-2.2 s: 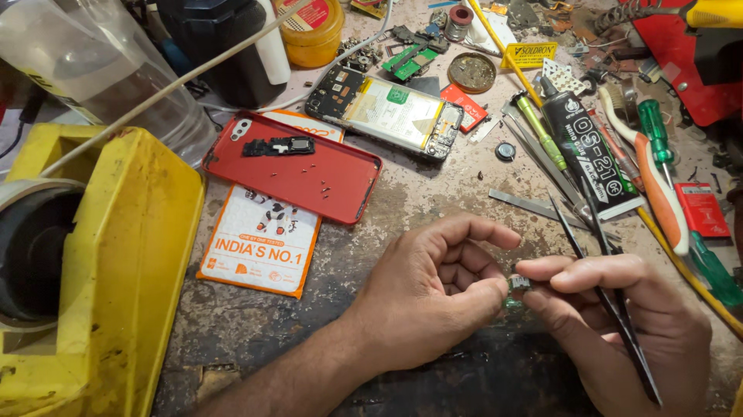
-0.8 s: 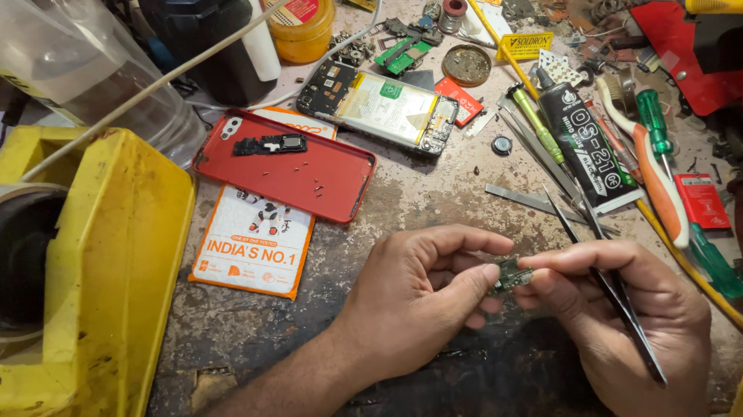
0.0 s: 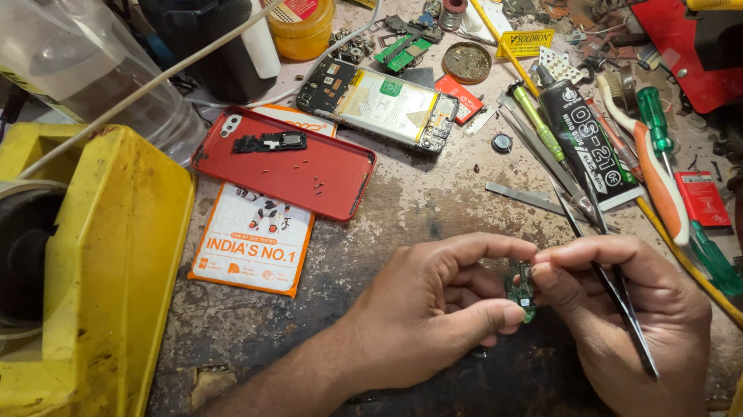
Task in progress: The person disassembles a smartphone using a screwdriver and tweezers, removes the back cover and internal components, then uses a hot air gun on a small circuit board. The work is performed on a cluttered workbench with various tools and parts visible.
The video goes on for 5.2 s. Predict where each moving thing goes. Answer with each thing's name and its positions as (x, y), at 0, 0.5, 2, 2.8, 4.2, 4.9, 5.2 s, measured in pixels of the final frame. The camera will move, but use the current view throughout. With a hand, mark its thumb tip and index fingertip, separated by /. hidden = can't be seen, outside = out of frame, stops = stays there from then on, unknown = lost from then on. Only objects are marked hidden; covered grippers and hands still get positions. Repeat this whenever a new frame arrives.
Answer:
small green circuit board: (521, 291) (507, 268) hidden (482, 287) (472, 278) (468, 258) (468, 258)
black tweezers: (612, 284) (608, 294) (586, 361) (416, 210) (489, 266) (369, 212) outside
left hand: (516, 314)/(533, 259) (504, 295)/(496, 239) (529, 311)/(567, 249) (429, 232)/(455, 210) (504, 318)/(464, 250) (379, 174)/(432, 186) (328, 20)/(342, 55)
right hand: (545, 273)/(559, 259) (536, 299)/(554, 266) (525, 317)/(551, 286) outside/(733, 124) outside outside outside

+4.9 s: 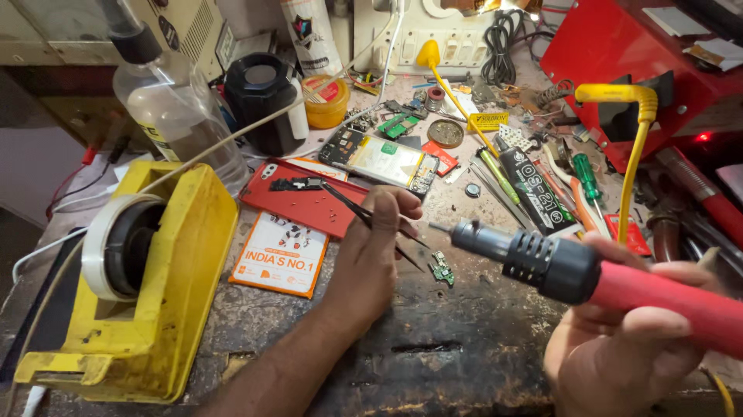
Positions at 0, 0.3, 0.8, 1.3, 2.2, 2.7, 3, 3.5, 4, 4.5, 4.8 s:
black tweezers: (374, 222) (344, 102) (413, 59) (356, 89) (379, 74) (391, 66) (381, 60) (365, 49) (354, 47) (355, 63) (356, 61)
red and black hot air gun: (615, 284) (635, 291) (661, 283) (639, 276) (649, 262) (651, 257) (649, 259) (647, 253) (645, 254) (641, 252) (649, 247)
orange flux jar: (325, 107) (325, 107) (325, 107) (350, 103) (353, 114) (355, 120) (353, 121) (355, 112) (362, 107) (363, 107) (353, 107)
yellow jar lid with red label: (323, 89) (323, 89) (323, 89) hidden hidden (381, 59) (393, 117) stops
left hand: (381, 195)/(413, 211) (355, 117)/(360, 134) (426, 92)/(427, 94) (335, 100)/(331, 85) (379, 105)/(329, 73) (413, 92)/(366, 51) (387, 76)/(360, 51) (388, 74)/(377, 60) (346, 45)/(352, 59) (364, 84)/(360, 84) (367, 80)/(361, 83)
right hand: (673, 321)/(669, 278) (679, 337)/(681, 289) (698, 344)/(706, 302) (663, 332)/(673, 309) (662, 347)/(681, 307) (654, 326)/(677, 297) (654, 330)/(678, 296) (651, 327)/(678, 287) (646, 323)/(673, 286) (642, 318)/(664, 285) (636, 316)/(673, 285)

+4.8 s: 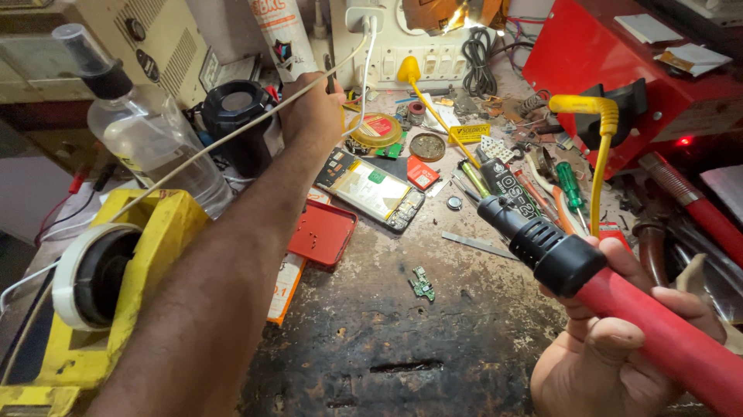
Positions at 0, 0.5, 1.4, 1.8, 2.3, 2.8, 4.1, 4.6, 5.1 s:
black tweezers: (330, 79) (284, 80) (294, 188) (330, 198) (353, 223) (374, 248) stops
red and black hot air gun: (592, 281) (584, 286) (595, 303) (629, 324) (559, 218) (512, 203) (488, 211) stops
left hand: (342, 97)/(337, 100) (308, 87)/(296, 85) (306, 182)/(310, 181) (360, 208)/(364, 200) (374, 236)/(376, 227) (391, 266)/(394, 257) stops
right hand: (608, 340)/(651, 302) (622, 327)/(654, 297) (639, 384)/(665, 310) (684, 378)/(662, 314) (615, 213)/(574, 197) (556, 194)/(547, 165) (525, 214)/(507, 187) (529, 203)/(530, 157) (526, 204)/(533, 153)

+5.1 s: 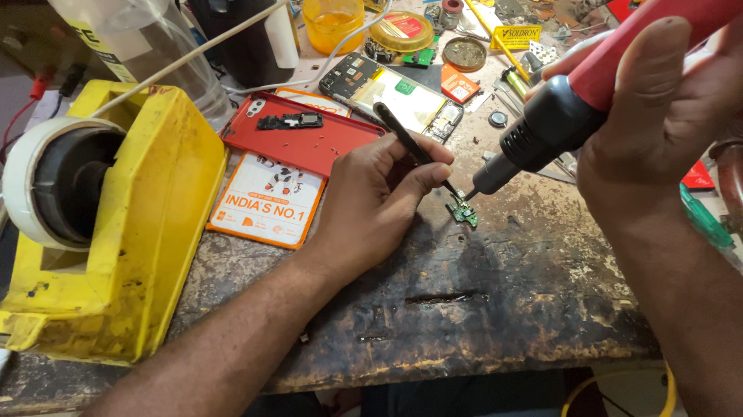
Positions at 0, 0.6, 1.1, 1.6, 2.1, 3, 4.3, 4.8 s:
small green circuit board: (463, 212) (463, 212) (456, 198) (455, 209) (455, 204) (452, 211) (450, 198) (450, 198)
black tweezers: (417, 152) (414, 112) (473, 156) (473, 155) (469, 158) (448, 173) (398, 89) (395, 124)
red and black hot air gun: (586, 95) (595, 94) (623, 71) (647, 70) (618, 78) (630, 73) (538, 57) (541, 70)
left hand: (442, 171)/(443, 162) (434, 136)/(430, 141) (463, 222)/(444, 178) (431, 207)/(443, 175) (464, 224)/(436, 180) (455, 222)/(426, 197) (399, 98)/(420, 87) (416, 140)/(410, 111)
right hand: (651, 75)/(661, 9) (665, 76)/(684, 3) (723, 65)/(637, 55) (724, 81)/(653, 49) (690, 86)/(635, 49) (675, 78)/(635, 42) (598, 28)/outside (604, 41)/(557, 51)

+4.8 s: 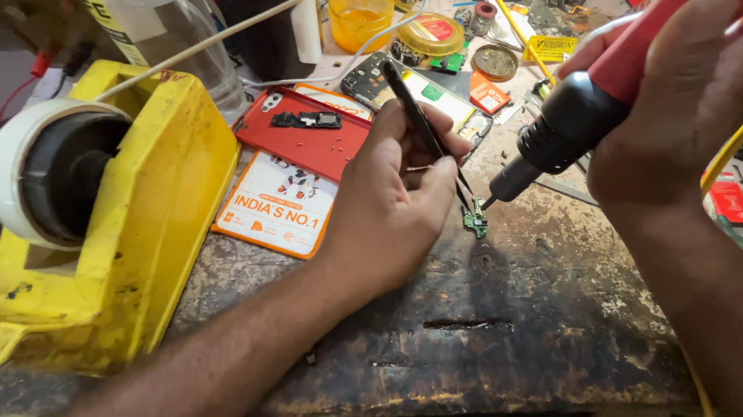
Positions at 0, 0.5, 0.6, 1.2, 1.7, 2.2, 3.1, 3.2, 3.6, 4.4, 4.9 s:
black tweezers: (430, 137) (425, 139) (425, 132) (427, 136) (428, 148) (412, 161) (436, 190) (484, 182) (498, 177) (500, 196) (423, 213)
red and black hot air gun: (604, 90) (633, 88) (629, 88) (625, 95) (617, 98) (614, 99) (629, 95) (630, 89) (678, 57) (628, 83) (636, 91)
left hand: (451, 156)/(448, 124) (451, 172)/(448, 141) (445, 158)/(441, 133) (438, 154)/(425, 124) (442, 161)/(430, 135) (430, 163)/(411, 148) (476, 258)/(412, 181) (504, 272)/(428, 184) (513, 263)/(450, 196) (518, 258)/(448, 202) (417, 228)/(416, 201)
right hand: (694, 64)/(621, 70) (708, 74)/(633, 78) (709, 73)/(632, 79) (704, 81)/(627, 84) (706, 81)/(628, 88) (710, 78)/(631, 86) (715, 77)/(677, 38) (725, 73)/(676, 46) outside/(660, 83) (735, 57)/(638, 91) (735, 62)/(630, 98)

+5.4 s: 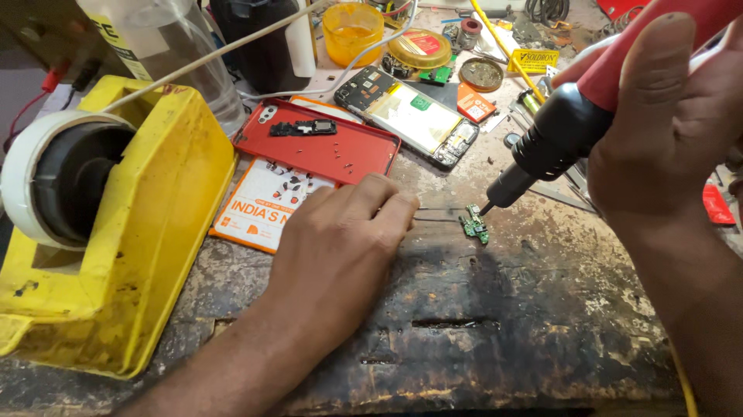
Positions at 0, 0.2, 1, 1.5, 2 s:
left hand: (384, 228)/(404, 203) (385, 233)/(407, 207) (385, 235)/(404, 214) (386, 233)/(403, 213) (389, 234)/(402, 220)
right hand: (662, 83)/(641, 49) (659, 81)/(673, 9) (649, 72)/(627, 50) (649, 91)/(627, 50) (656, 100)/(592, 108)

